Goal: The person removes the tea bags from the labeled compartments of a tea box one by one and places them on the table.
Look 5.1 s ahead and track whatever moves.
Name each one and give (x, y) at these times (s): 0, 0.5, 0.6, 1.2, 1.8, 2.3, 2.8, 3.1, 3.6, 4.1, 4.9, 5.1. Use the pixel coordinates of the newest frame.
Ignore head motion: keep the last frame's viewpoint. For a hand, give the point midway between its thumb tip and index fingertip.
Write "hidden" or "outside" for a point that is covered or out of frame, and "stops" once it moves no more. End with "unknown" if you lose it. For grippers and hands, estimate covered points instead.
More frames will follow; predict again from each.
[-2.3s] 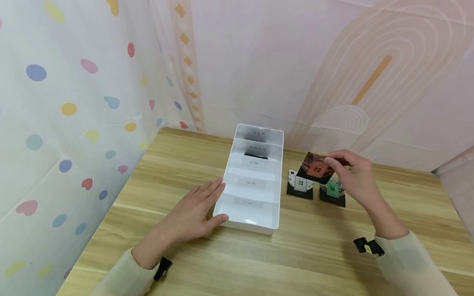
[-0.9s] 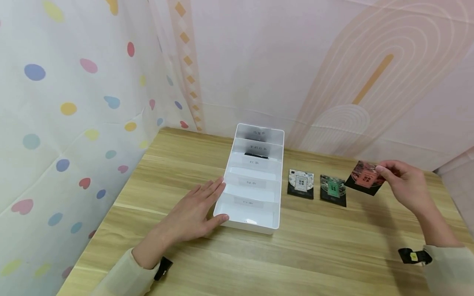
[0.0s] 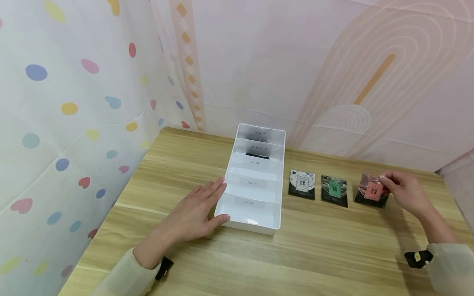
right hand: (366, 179) (361, 183) (360, 183) (356, 184) (355, 184) (357, 184) (359, 177) (359, 173) (351, 170) (339, 167) (305, 166) (297, 164)

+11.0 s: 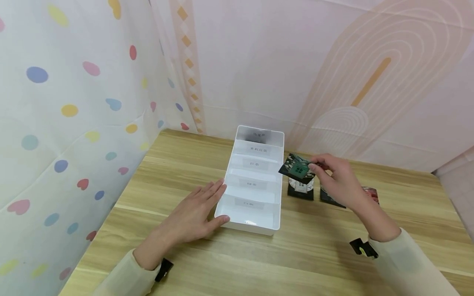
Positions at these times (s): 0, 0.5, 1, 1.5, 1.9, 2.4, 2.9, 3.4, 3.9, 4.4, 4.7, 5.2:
teal and black tea bag: hidden (306, 187) (306, 202) (304, 213) (301, 218) stops

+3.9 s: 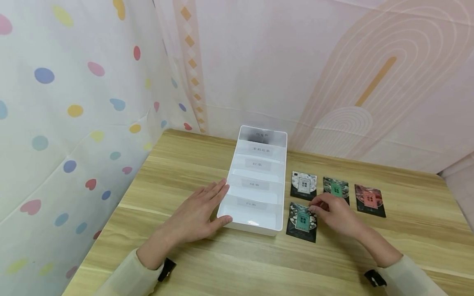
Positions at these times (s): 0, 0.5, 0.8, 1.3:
right hand: (299, 207) (303, 194) (304, 187) (292, 169)

